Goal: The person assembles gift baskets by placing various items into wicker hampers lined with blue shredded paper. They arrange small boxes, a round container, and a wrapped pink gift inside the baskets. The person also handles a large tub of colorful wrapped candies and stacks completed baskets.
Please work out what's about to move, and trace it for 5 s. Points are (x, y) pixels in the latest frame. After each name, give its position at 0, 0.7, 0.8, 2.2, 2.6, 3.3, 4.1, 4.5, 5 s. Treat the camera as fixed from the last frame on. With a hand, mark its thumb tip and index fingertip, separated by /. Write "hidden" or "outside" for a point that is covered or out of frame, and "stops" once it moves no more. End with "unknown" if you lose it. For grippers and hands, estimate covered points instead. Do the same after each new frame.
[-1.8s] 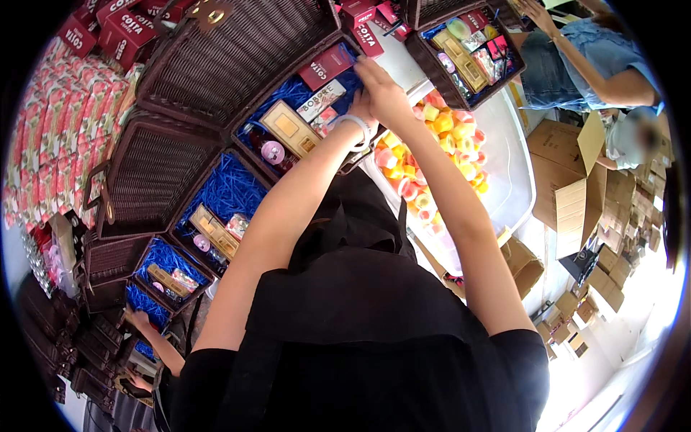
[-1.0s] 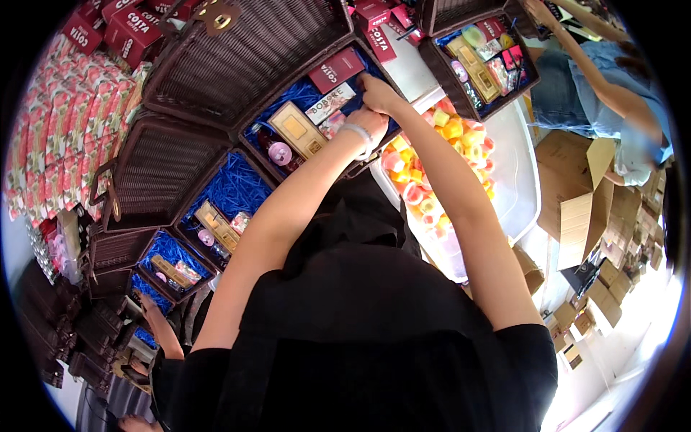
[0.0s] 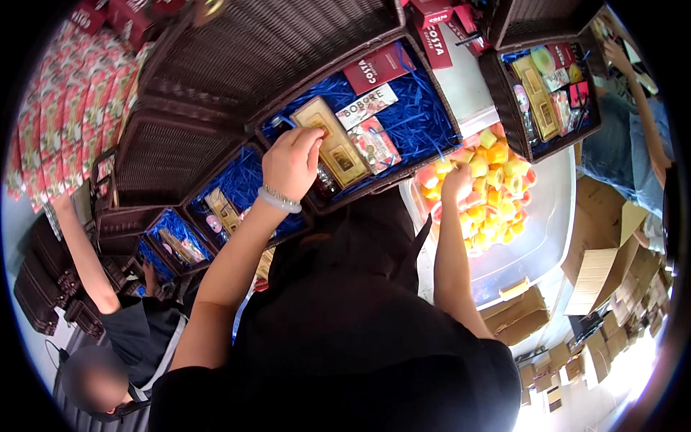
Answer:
green jelly cup: hidden hidden (466, 188) (342, 93) (336, 93) stops
orange jelly cup: hidden hidden hidden hidden hidden hidden (407, 134) (405, 84) (409, 90)
left hand: (318, 143)/(320, 134) (390, 152)/(396, 142) (333, 129)/(318, 104) (347, 113)/(323, 85) (390, 130)/(396, 94) (412, 136)/(423, 126) (417, 153)/(415, 109) (386, 119)/(388, 108) (387, 113)/(394, 98)
right hand: (453, 166)/(459, 162) (443, 166)/(460, 154) (466, 185)/(467, 170) (389, 107)/(375, 82) (472, 166)/(485, 164) (476, 162)/(489, 156) (417, 151)/(416, 114) (410, 96)/(416, 80) (415, 112)/(414, 93)

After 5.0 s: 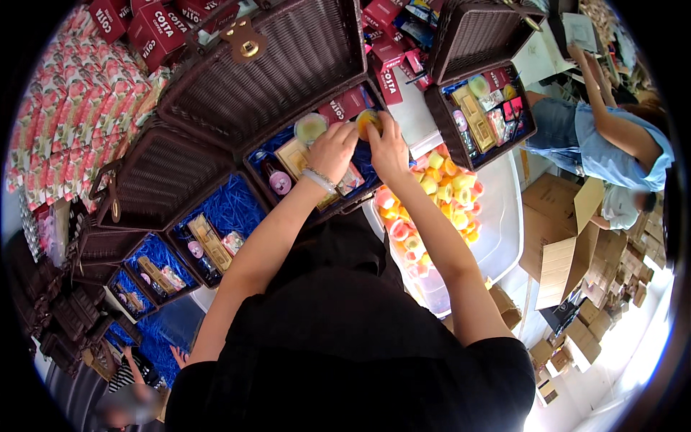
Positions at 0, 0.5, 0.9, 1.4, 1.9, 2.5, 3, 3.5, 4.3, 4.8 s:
left hand: (350, 143)/(356, 131) (356, 138)/(358, 125) (345, 144)/(352, 133) (378, 155)/(377, 155) (385, 179)/(393, 174) (296, 202)/(293, 198) (353, 181)/(363, 174) (356, 151)/(350, 125) (359, 140)/(357, 126) (365, 137)/(359, 124)
right hand: (373, 141)/(372, 126) (408, 42)/(413, 32) (406, 19)/(408, 19) (377, 19)/(381, 17) (396, 124)/(398, 125) (381, 129)/(374, 128) (394, 26)/(397, 24) (382, 133)/(381, 128) (378, 159)/(375, 143) (401, 161)/(408, 143)

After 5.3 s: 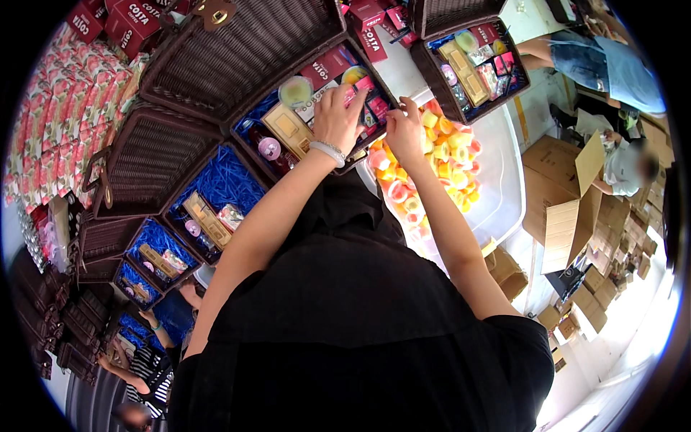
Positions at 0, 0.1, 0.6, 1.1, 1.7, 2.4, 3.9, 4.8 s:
left hand: (360, 125)/(365, 92) (362, 125)/(375, 105) (359, 115)/(367, 102) (346, 92)/(350, 78) (354, 77)/(358, 61) (339, 80)/(351, 61) (349, 149)/(354, 141) (315, 160)/(322, 144)
right hand: (392, 117)/(389, 109) (393, 114)/(390, 106) (390, 113)/(399, 102) (388, 116)/(400, 105) (391, 115)/(403, 106) (388, 115)/(397, 105) (390, 113)/(402, 98) (362, 124)/(364, 115)

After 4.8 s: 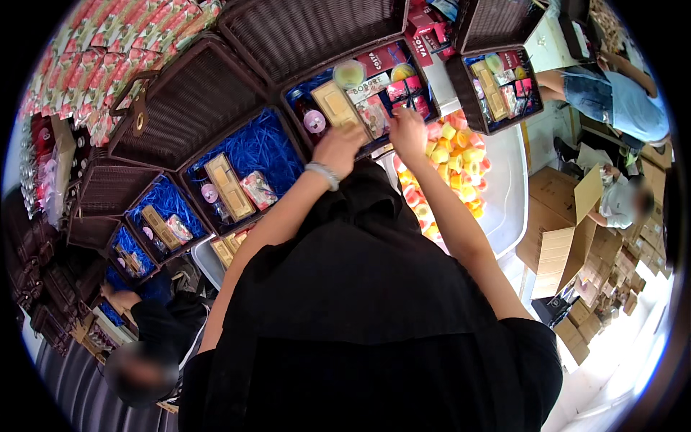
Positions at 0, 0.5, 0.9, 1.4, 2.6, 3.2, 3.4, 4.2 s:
brown wicker hamper: (345, 73) (345, 73) (345, 73) (345, 73) (345, 73) (345, 73) (343, 69) (419, 84)
brown wicker hamper: (496, 63) (496, 63) (496, 63) (496, 55) (555, 54) (570, 58) stops
left hand: (349, 146)/(358, 132) (276, 141)/(266, 142) (298, 132)/(280, 142) (382, 78)/(378, 62) (513, 20)/outside outside (250, 12)/outside outside
right hand: (395, 120)/(399, 113) (408, 119)/(424, 123) (479, 124)/(471, 125) (467, 120)/(463, 115) (511, 98)/(509, 96) (424, 131)/(424, 130) (379, 127)/(393, 132) (452, 153)/(450, 149)

